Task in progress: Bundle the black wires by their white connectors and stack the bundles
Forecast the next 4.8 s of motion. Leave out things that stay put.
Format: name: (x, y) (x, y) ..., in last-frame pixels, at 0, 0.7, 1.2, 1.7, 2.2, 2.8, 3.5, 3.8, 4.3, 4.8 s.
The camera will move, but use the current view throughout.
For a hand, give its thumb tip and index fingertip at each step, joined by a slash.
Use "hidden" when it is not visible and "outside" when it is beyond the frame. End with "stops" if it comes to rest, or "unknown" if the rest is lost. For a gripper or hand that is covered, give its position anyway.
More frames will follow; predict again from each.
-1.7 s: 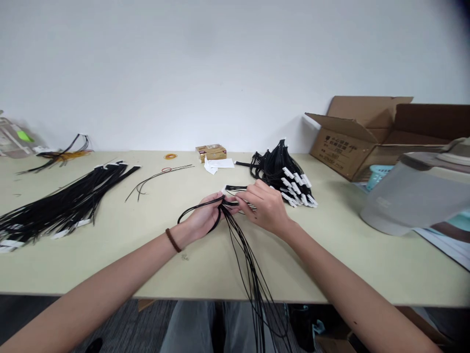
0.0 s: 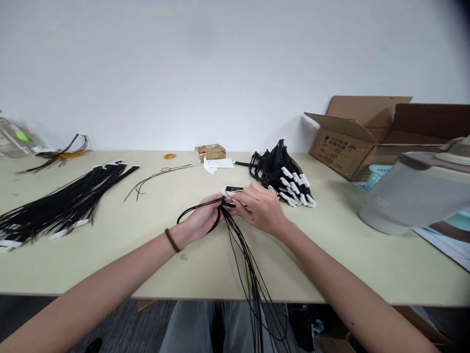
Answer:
left hand: (227, 199)/(229, 198) (227, 198)/(229, 199) (227, 198)/(228, 199) (227, 199)/(229, 199) (228, 199)/(229, 199) (229, 199)/(232, 200) (229, 198)/(231, 199) (228, 197)/(231, 200) (227, 196)/(228, 197) (220, 192)/(223, 193)
right hand: (236, 201)/(235, 202) (234, 202)/(235, 203) (234, 202)/(235, 204) (234, 202)/(235, 205) (234, 202)/(235, 206) (235, 200)/(233, 201) (235, 199)/(236, 202) (235, 199)/(236, 202) (238, 196)/(236, 197) (243, 194)/(233, 193)

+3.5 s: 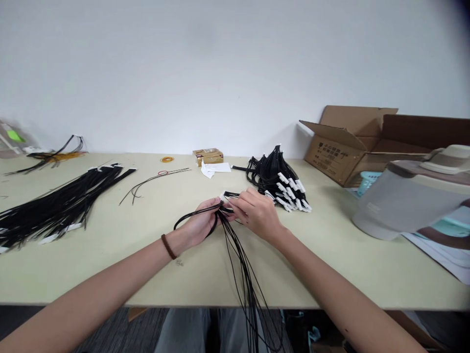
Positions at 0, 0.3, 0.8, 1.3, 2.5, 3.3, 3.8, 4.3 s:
black wire harness with white connectors: (220, 213) (220, 213) (219, 211) (214, 209) (212, 206) (220, 208) stops
left hand: (226, 202)/(229, 204) (226, 202)/(228, 204) (224, 201)/(226, 201) (218, 196)/(220, 197) (214, 196)/(217, 197) (223, 201)/(226, 202) stops

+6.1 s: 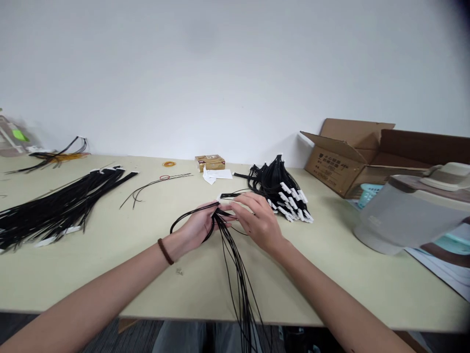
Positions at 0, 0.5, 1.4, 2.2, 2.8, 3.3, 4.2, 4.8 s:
black wire harness with white connectors: (217, 216) (218, 221) (213, 212) (216, 212) (216, 212) (215, 212) (224, 222) (224, 223)
left hand: (224, 205)/(229, 205) (226, 207)/(226, 212) (216, 200)/(229, 204) (218, 199)/(224, 203) (220, 197)/(225, 200) (219, 197)/(221, 201) (228, 206)/(226, 215) (229, 208)/(229, 216)
right hand: (238, 212)/(229, 208) (227, 227)/(221, 226) (295, 175)/(287, 181) (240, 208)/(241, 215) (240, 209)/(240, 216) (239, 209)/(240, 218) (235, 211)/(238, 220) (236, 212)/(238, 222)

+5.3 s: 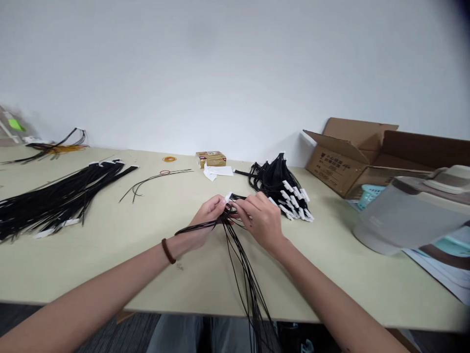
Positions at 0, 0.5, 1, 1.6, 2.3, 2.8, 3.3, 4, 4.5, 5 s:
black wire harness with white connectors: (225, 217) (222, 213) (221, 211) (221, 212) (214, 208) (218, 210) (218, 210) (223, 217) (224, 219) (219, 213)
left hand: (227, 200)/(229, 209) (228, 203)/(236, 210) (223, 199)/(228, 202) (223, 199)/(226, 201) (217, 196)/(221, 197) (221, 197)/(227, 200) (222, 197)/(227, 201) (228, 202)/(229, 210) (231, 206)/(233, 214) (226, 200)/(230, 206)
right hand: (237, 205)/(240, 210) (265, 187)/(268, 188) (238, 215)/(229, 215) (233, 215)/(224, 216) (297, 174)/(292, 168) (242, 204)/(240, 204) (242, 204)/(241, 206) (239, 208)/(236, 206) (240, 209)/(235, 208) (256, 194)/(248, 187)

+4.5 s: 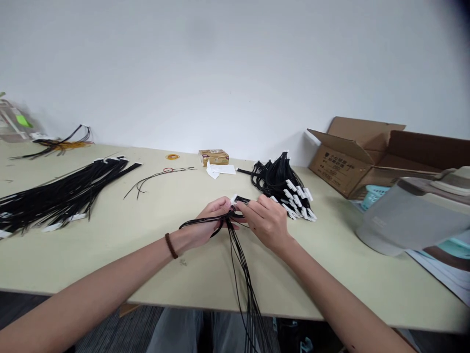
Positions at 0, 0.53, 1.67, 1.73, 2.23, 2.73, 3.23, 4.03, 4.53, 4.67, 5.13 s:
black wire harness with white connectors: (227, 217) (222, 211) (223, 212) (223, 212) (218, 207) (216, 207) (221, 207) stops
left hand: (234, 203)/(236, 212) (229, 197)/(233, 203) (228, 203)/(230, 205) (228, 203)/(230, 205) (222, 197)/(225, 197) (221, 193)/(224, 199) (224, 193)/(227, 201) (226, 195)/(226, 203) (225, 194)/(224, 203) (225, 194)/(224, 202) (229, 194)/(224, 203)
right hand: (243, 207)/(238, 206) (259, 192)/(251, 185) (233, 220)/(227, 224) (233, 220)/(227, 222) (272, 182)/(264, 184) (262, 192)/(252, 185) (242, 203)/(243, 207) (239, 205)/(243, 214) stops

